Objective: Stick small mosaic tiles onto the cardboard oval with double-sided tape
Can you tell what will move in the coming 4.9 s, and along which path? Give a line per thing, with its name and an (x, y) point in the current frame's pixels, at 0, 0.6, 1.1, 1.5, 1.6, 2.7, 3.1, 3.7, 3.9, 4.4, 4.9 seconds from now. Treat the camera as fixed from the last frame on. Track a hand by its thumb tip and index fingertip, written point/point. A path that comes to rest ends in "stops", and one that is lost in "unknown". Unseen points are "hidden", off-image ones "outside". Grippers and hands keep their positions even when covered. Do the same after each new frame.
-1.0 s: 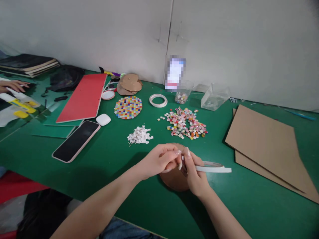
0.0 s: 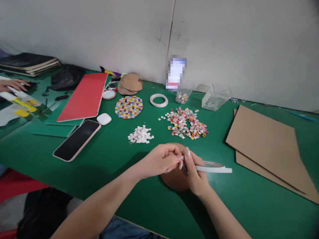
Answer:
thin white double-sided tape roll: (209, 167) (209, 167) (207, 165) (206, 162) (206, 161) (205, 160) (206, 158) (207, 159) (207, 160) (205, 160) (203, 159)
left hand: (182, 158)/(179, 164) (182, 158)/(180, 165) (179, 159)/(178, 165) (176, 155)/(175, 159) (175, 152)/(173, 157) (170, 145)/(170, 152) (160, 137)/(160, 142) (150, 135)/(152, 133) (152, 132)/(155, 135) (169, 138)/(167, 150) (178, 145)/(171, 156)
right hand: (184, 152)/(182, 166) (184, 151)/(184, 166) (183, 151)/(184, 165) (187, 148)/(188, 167) (188, 147)/(189, 166) (191, 145)/(189, 163) (192, 145)/(192, 163) (194, 143)/(190, 161) (196, 142)/(188, 159) (191, 143)/(182, 160) (187, 144)/(178, 163)

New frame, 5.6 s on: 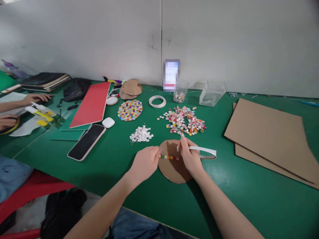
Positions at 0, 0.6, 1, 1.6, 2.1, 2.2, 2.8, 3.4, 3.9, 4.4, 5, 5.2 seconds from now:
thin white double-sided tape roll: (203, 153) (202, 151) (201, 150) (224, 150) (223, 148) (222, 148) (221, 148) (214, 146) (207, 140) (224, 141) (205, 137) (206, 138)
small pink mosaic tile: hidden hidden hidden hidden hidden hidden hidden (172, 125) (182, 129) (188, 158) hidden hidden
left hand: (159, 152)/(155, 161) (159, 153)/(158, 158) (158, 154)/(158, 157) (177, 126)/(180, 120) (180, 127)/(182, 125) (180, 127)/(182, 124) (174, 122)/(175, 125) (174, 125)/(175, 127) (181, 128)/(183, 130) (194, 148)/(181, 146) (196, 145)/(183, 147) (193, 142)/(185, 148)
right hand: (181, 137)/(181, 151) (181, 137)/(180, 151) (179, 137)/(179, 150) (210, 129)/(201, 140) (208, 127)/(200, 139) (208, 127)/(200, 139) (206, 127)/(199, 139) (196, 129)/(190, 141) (186, 130)/(185, 138) (207, 124)/(200, 133) (190, 132)/(189, 146) (187, 135)/(188, 147)

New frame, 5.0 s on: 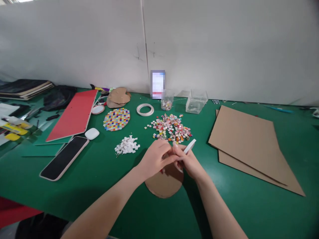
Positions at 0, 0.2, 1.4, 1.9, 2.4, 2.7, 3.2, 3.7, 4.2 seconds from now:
thin white double-sided tape roll: (188, 148) (189, 149) (192, 151) (198, 156) (200, 170) stops
left hand: (180, 156)/(169, 158) (177, 154)/(170, 159) (175, 153)/(169, 159) (178, 156)/(172, 161) (176, 157)/(176, 165) (174, 155)/(175, 164) (174, 155)/(173, 166) (175, 155)/(174, 165) (175, 153)/(171, 164)
right hand: (174, 144)/(174, 158) (172, 146)/(173, 159) (176, 143)/(177, 157) (179, 145)/(178, 159) (183, 151)/(181, 167) (182, 152)/(178, 166) (180, 152)/(179, 167) (181, 152)/(179, 166) (177, 153)/(178, 166)

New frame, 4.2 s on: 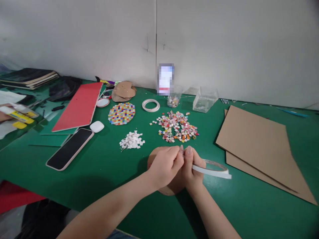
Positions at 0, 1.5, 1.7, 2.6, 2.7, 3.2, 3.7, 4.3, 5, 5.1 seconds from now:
thin white double-sided tape roll: (211, 169) (205, 165) (206, 167) (205, 163) (205, 162) (204, 161) (200, 160) (203, 153) (201, 159) (200, 161)
left hand: (183, 152)/(177, 163) (179, 150)/(179, 158) (178, 150)/(177, 158) (179, 147)/(178, 156) (179, 146)/(178, 156) (180, 146)/(178, 155) (176, 146)/(173, 154) (181, 147)/(173, 153) (176, 145)/(174, 153) (175, 144)/(175, 152)
right hand: (185, 151)/(185, 164) (182, 149)/(183, 162) (180, 150)/(182, 162) (183, 148)/(180, 158) (183, 147)/(182, 159) (184, 147)/(179, 156) (178, 148)/(179, 159) (181, 143)/(182, 154) (176, 147)/(177, 158) (176, 147)/(176, 159)

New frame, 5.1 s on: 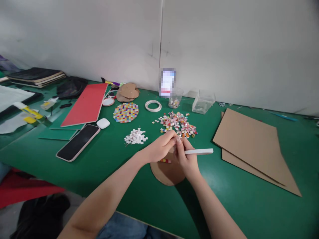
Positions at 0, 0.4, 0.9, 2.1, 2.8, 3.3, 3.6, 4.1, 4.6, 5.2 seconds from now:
thin white double-sided tape roll: (198, 152) (198, 158) (198, 158) (195, 151) (197, 151) (194, 152) (190, 151) (170, 139) (170, 144) (157, 143)
left hand: (176, 138)/(176, 145) (176, 139)/(176, 146) (178, 140)/(177, 145) (139, 131)/(136, 134) (138, 128)/(142, 125) (138, 128)/(140, 124) (135, 125)/(139, 124) (136, 130)/(140, 126) (157, 145)/(161, 141) (146, 128)/(148, 133)
right hand: (177, 140)/(177, 152) (177, 143)/(177, 152) (179, 142)/(178, 153) (177, 140)/(178, 152) (179, 141)/(179, 152) (176, 142)/(177, 152) (173, 142)/(174, 152) (151, 135)/(156, 149) (153, 142)/(154, 152) (153, 147)/(150, 159)

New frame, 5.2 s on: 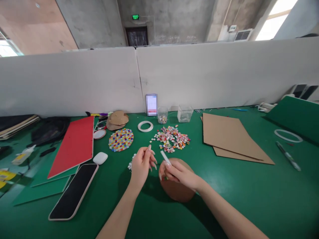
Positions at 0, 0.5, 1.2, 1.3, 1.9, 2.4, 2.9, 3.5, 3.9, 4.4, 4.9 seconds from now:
thin white double-sided tape roll: (166, 159) (164, 155) (159, 163) (160, 162) (160, 160) (160, 159) (160, 157) (161, 162) (179, 153) (188, 156) (186, 158)
left hand: (151, 148)/(153, 153) (152, 148)/(153, 150) (152, 148)/(155, 156) (154, 149)/(155, 157) (154, 149)/(155, 157) (156, 150)/(154, 157) (153, 147)/(156, 154) (155, 151)/(152, 145) (142, 140)/(140, 136) (179, 157)/(177, 150) (173, 161)/(172, 164)
right hand: (165, 164)/(164, 176) (165, 161)/(166, 176) (166, 165)/(166, 183) (165, 165)/(165, 181) (166, 164)/(166, 178) (166, 161)/(168, 176) (165, 161)/(169, 174) (162, 164)/(167, 180) (190, 147)/(185, 166) (179, 156)/(184, 172) (179, 158)/(183, 172)

